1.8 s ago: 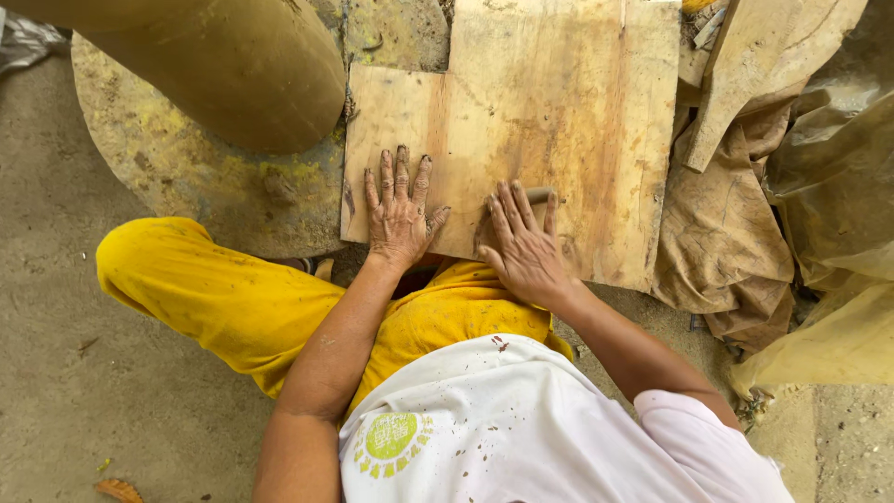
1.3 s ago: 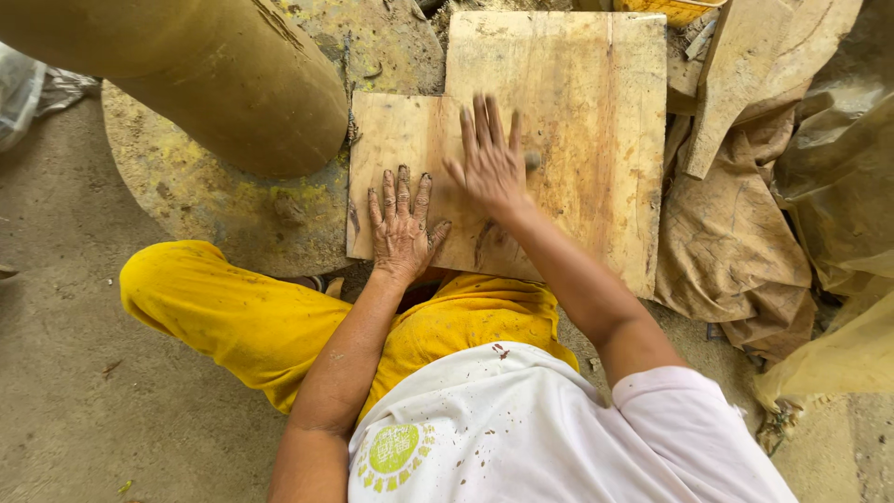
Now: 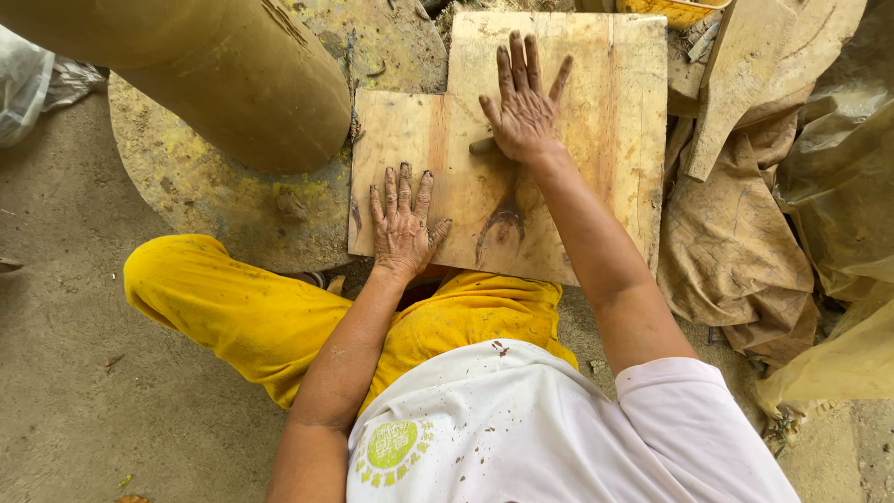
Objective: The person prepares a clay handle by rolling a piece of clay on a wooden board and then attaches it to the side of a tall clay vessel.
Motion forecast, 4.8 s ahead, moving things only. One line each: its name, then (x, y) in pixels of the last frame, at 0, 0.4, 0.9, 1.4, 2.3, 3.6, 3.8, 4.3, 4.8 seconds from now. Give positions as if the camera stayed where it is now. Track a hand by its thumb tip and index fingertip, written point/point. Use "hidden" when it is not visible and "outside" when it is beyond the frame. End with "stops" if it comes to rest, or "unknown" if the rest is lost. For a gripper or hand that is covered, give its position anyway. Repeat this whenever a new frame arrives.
rolled clay coil: (506, 141) (530, 195) (504, 138) (512, 165) (505, 157) (504, 165) (507, 169) (508, 162) (527, 192)
left hand: (448, 219)/(427, 172) (450, 221)/(428, 174) (449, 220)/(427, 172) (433, 210)/(418, 171) (418, 211)/(403, 176) stops
right hand: (483, 101)/(504, 53) (523, 231)/(535, 184) (453, 125)/(465, 73) (459, 199)/(469, 147) (434, 187)/(445, 138) (497, 159)/(520, 112) (502, 170)/(526, 123) (516, 152)/(538, 109) (531, 232)/(550, 180)

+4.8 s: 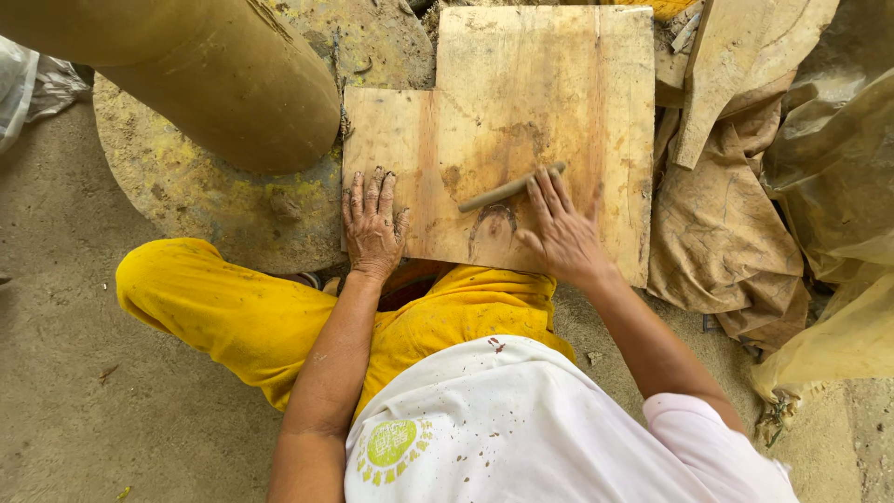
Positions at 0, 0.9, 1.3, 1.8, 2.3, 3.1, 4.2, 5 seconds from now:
rolled clay coil: (513, 187) (501, 164) (502, 176) (490, 149) (498, 169) (488, 159) (499, 189) (498, 193)
right hand: (518, 227)/(535, 175) (482, 195)/(498, 143) (489, 228)/(503, 175) (451, 170)/(464, 118) (461, 222)/(473, 167) (427, 209)/(434, 154) (460, 252)/(461, 199) (509, 217)/(536, 166)

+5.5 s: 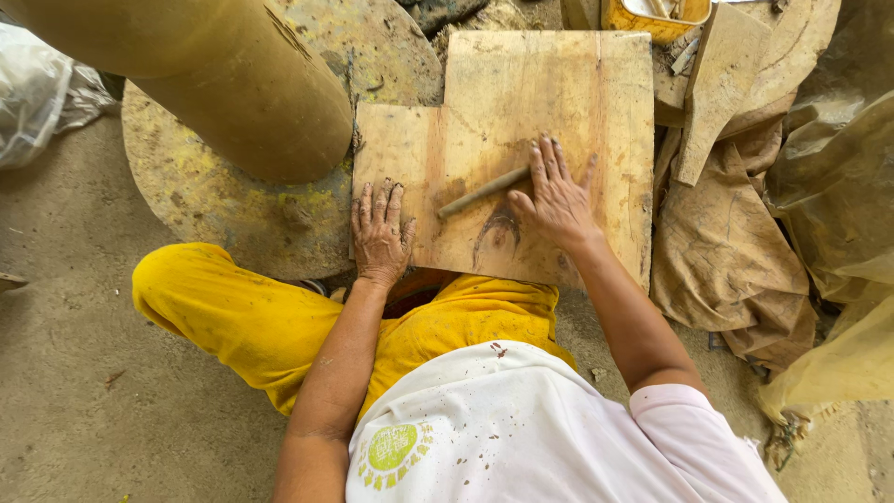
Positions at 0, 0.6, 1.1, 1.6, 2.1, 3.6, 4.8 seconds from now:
rolled clay coil: (496, 186) (493, 176) (511, 209) (500, 187) (487, 180) (492, 181) (506, 211)
right hand: (512, 191)/(535, 145) (494, 174)/(512, 124) (518, 254)/(537, 200) (492, 216)/(506, 165) (468, 194)/(480, 142) (505, 183)/(522, 137) (514, 259)/(527, 205)

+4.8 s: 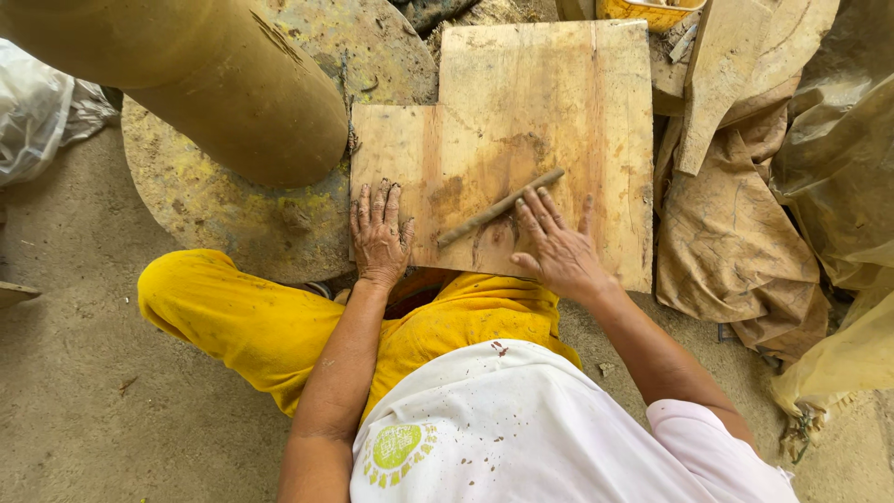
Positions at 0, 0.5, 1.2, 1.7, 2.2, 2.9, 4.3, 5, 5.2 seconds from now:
rolled clay coil: (500, 207) (483, 186) (479, 183) (480, 185) (490, 197) (490, 192) (483, 182) (480, 181) (473, 174)
left hand: (410, 218)/(394, 186) (410, 218)/(394, 185) (410, 219)/(394, 186) (411, 218)/(394, 185) (412, 217)/(395, 184) (404, 216)/(394, 185) (375, 207)/(365, 184) stops
right hand: (509, 255)/(521, 200) (469, 216)/(481, 161) (453, 217)/(459, 164) (450, 231)/(457, 177) (508, 205)/(525, 156) (451, 265)/(449, 209) (413, 260)/(408, 206) (451, 230)/(462, 174) (446, 212)/(452, 159)

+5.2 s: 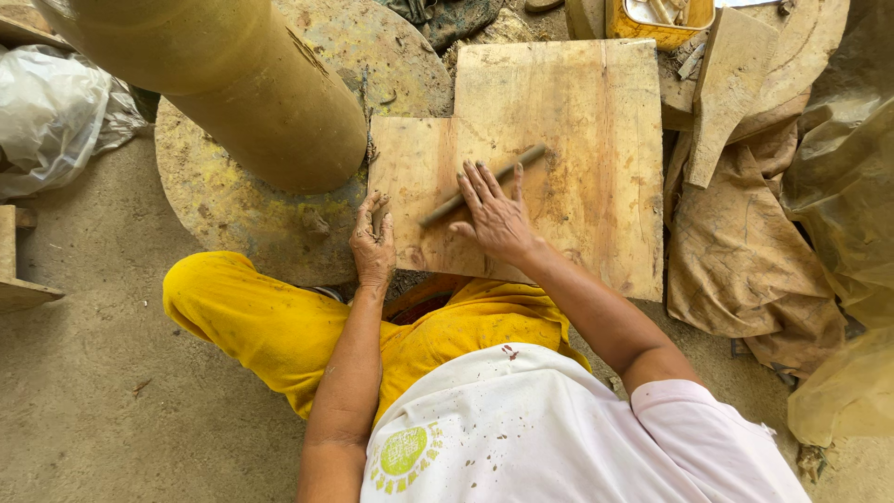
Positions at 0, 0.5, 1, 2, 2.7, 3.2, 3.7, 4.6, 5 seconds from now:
rolled clay coil: (483, 187) (488, 193) (489, 195) (540, 145) (475, 136) (462, 134) (331, 120) (319, 120) (306, 111)
round potter's wheel: (303, 147) (303, 147) (303, 147) (303, 147) (309, 177) stops
tall clay vessel: (251, 80) (251, 80) (251, 80) (251, 80) (255, 144) (259, 136) (259, 159) stops
left hand: (387, 215)/(378, 193) (389, 217)/(380, 194) (389, 219)/(381, 195) (397, 223)/(385, 201) (343, 247)/(311, 234) (327, 244)/(308, 233) (380, 246)/(368, 230) stops
right hand: (456, 223)/(463, 172) (494, 191)/(481, 183) (496, 193)/(485, 184) (530, 142)/(524, 138) (487, 113)/(477, 107) (466, 122)/(458, 112) (326, 99)/(328, 93) (300, 95)/(300, 91) (291, 85)/(287, 85)

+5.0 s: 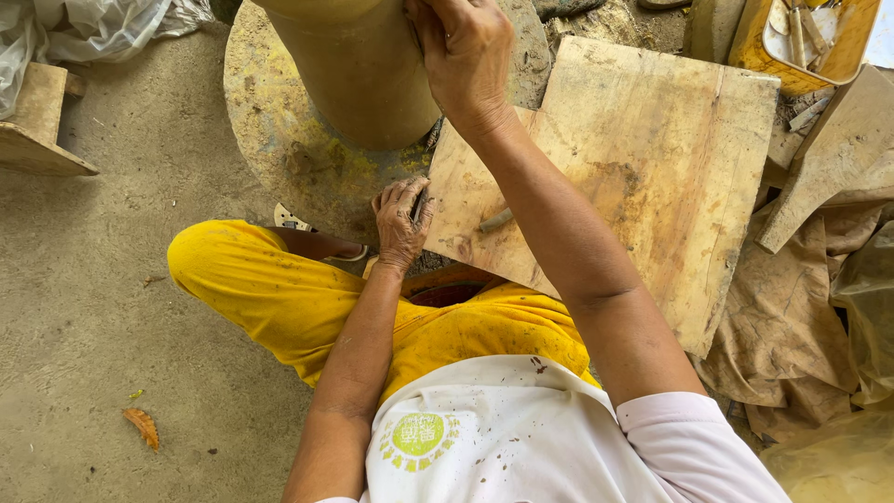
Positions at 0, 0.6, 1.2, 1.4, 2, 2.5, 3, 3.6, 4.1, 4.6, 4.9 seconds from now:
right hand: outside (421, 18)/(426, 9) (426, 35)/(430, 22) (427, 37)/(429, 27) (432, 46)/(436, 34) (432, 60)/(437, 43) (436, 65)/(438, 52) (436, 72)/(438, 67) (459, 121)/(468, 57) (416, 145)/(448, 73) (448, 132)/(463, 58)

